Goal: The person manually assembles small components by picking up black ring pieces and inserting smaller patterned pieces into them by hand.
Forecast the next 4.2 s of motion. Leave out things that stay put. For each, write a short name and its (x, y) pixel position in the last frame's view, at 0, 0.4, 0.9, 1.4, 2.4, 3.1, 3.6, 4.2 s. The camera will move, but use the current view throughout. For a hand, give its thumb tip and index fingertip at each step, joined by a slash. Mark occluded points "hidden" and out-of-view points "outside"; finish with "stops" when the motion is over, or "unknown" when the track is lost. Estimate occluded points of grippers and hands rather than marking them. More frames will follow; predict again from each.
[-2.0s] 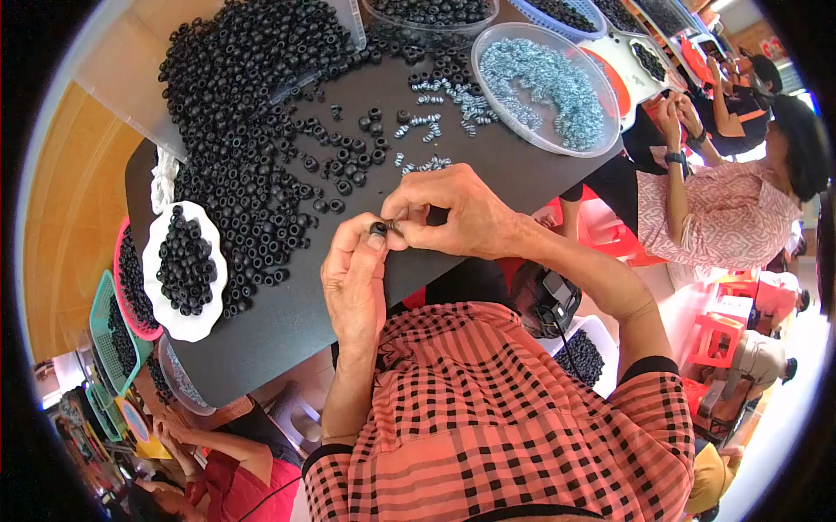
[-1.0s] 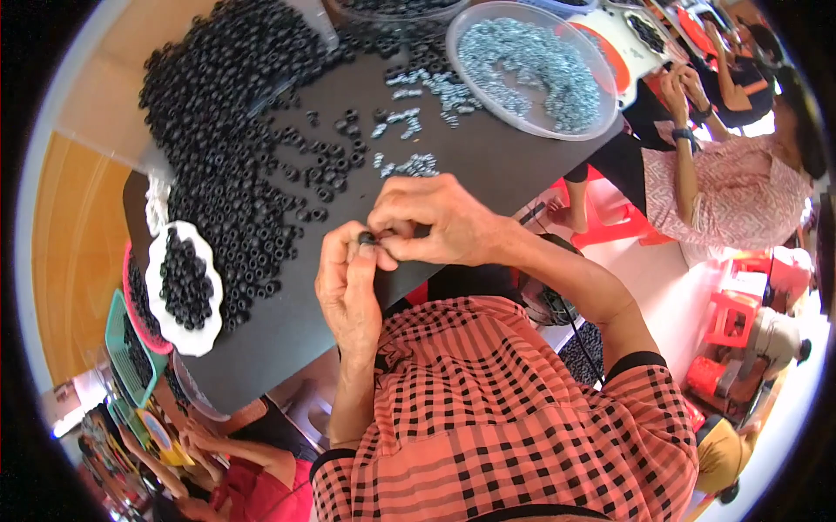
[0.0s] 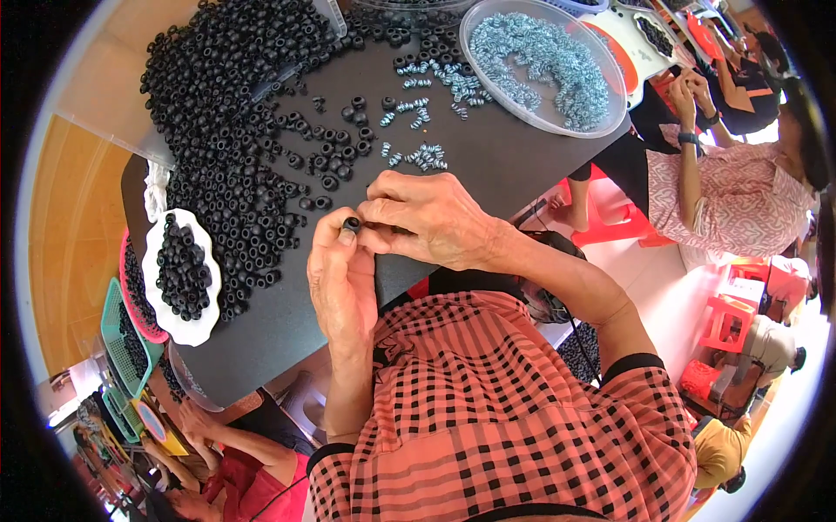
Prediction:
black ring bead: (351, 226) (351, 227) (373, 227) (374, 226) (374, 226) (376, 225) (365, 235) (363, 242)
left hand: (342, 234)/(356, 213) (343, 234)/(355, 212) (366, 234)/(373, 216) (366, 234)/(371, 217) (370, 234)/(379, 220) (372, 229)/(379, 215) (361, 241)/(373, 229) (359, 247)/(371, 233)
right hand: (378, 234)/(369, 216) (387, 214)/(381, 199) (387, 223)/(372, 211) (389, 226)/(378, 214) (391, 220)/(385, 212) (394, 221)/(389, 216) (342, 106)/(336, 98) (331, 90)/(328, 88)

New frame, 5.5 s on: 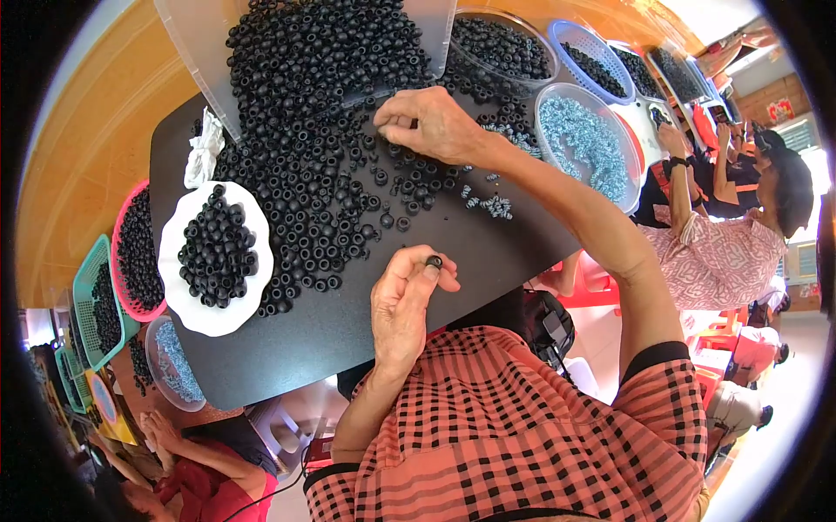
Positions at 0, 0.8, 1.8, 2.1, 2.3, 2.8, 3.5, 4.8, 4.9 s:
small black insert: hidden hidden hidden hidden hidden (441, 227) (444, 242) (440, 253) (439, 254)
left hand: (430, 267)/(441, 258) (430, 267)/(440, 256) (419, 262)/(428, 249) (417, 262)/(425, 249) (418, 263)/(426, 250) (418, 259)/(428, 244) (420, 261)/(430, 245) (424, 262)/(438, 244) (424, 262)/(437, 243)
right hand: (389, 132)/(384, 126) (390, 117)/(385, 106) (449, 232)/(446, 224) (447, 233)/(444, 225) (449, 229)/(444, 223) (449, 232)/(441, 224) (451, 245)/(441, 241) (449, 254)/(439, 246) (449, 254)/(438, 245)

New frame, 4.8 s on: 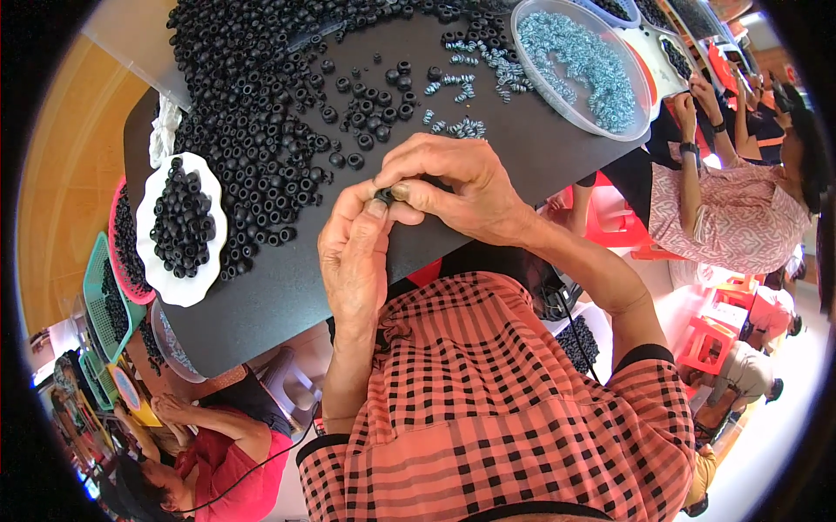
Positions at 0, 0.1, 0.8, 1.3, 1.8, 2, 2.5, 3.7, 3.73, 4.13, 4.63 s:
right hand: (402, 192)/(386, 183) (403, 192)/(385, 183) (402, 199)/(389, 186) (403, 197)/(387, 184) (398, 201)/(381, 185) (400, 205)/(384, 181) (393, 210)/(385, 184) (388, 209)/(367, 177) (388, 209)/(367, 177) (387, 206)/(364, 172) (387, 207)/(370, 177)

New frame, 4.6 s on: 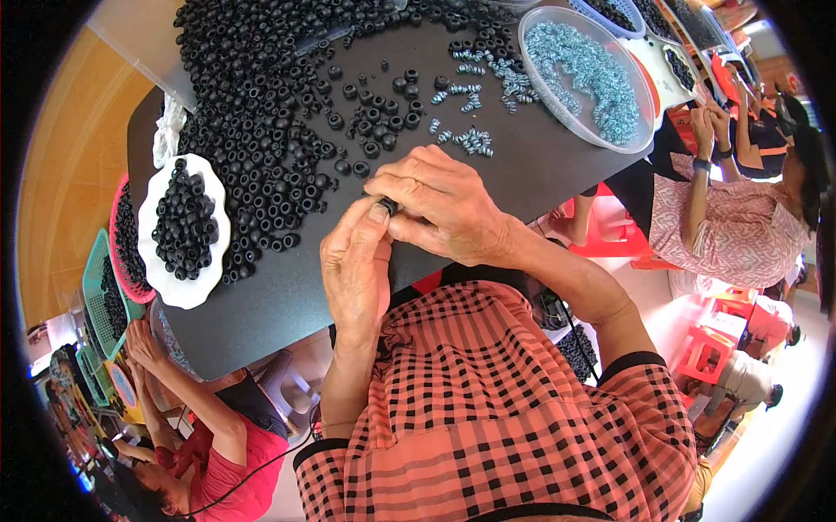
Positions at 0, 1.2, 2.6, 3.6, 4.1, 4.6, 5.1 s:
black ring bead: (387, 206) (388, 200) outside hidden hidden hidden hidden
left hand: (372, 209)/(392, 193) (362, 197)/(395, 188) (351, 209)/(390, 209) (364, 221)/(387, 219) (366, 219)/(389, 216) (378, 211)/(400, 207) (387, 215)/(406, 213)
right hand: (392, 216)/(376, 185) (389, 212)/(379, 190) outside outside outside outside (414, 123)/(399, 117)

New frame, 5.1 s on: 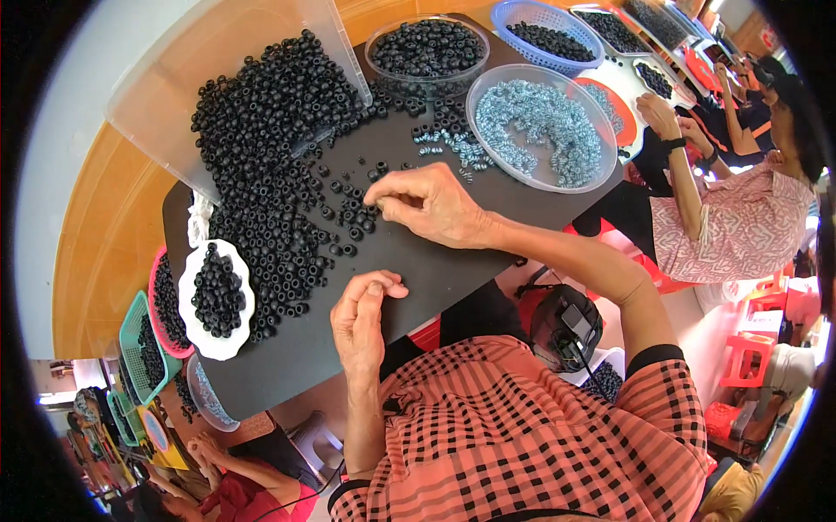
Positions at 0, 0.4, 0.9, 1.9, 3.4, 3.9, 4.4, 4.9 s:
left hand: (374, 284)/(391, 281) (381, 285)/(398, 282) (390, 289)/(404, 284) stops
right hand: (388, 206)/(376, 203) (389, 125)/(378, 114) (367, 127)/(358, 113) (349, 159)/(334, 159) (363, 128)/(355, 121) (364, 122)/(355, 119) (363, 133)/(354, 126) (368, 135)/(358, 130)

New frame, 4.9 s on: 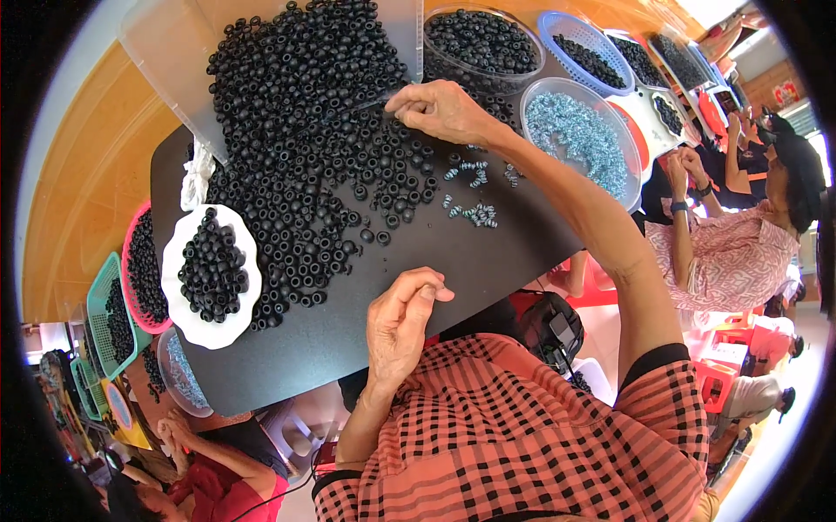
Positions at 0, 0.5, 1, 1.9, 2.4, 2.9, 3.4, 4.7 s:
black ring bead: hidden (397, 125) (405, 202) (414, 273) (408, 270) (413, 274) stops
left hand: (428, 287)/(440, 284) (429, 285)/(441, 280) (404, 279)/(418, 264) (388, 275)/(397, 257) (411, 281)/(403, 258) (413, 283)/(411, 257) (415, 285)/(412, 267) (408, 285)/(401, 251)
right hand: (407, 115)/(395, 107) (404, 132)/(395, 118) (417, 210)/(397, 198) (424, 276)/(415, 264) (429, 273)/(422, 262) stops

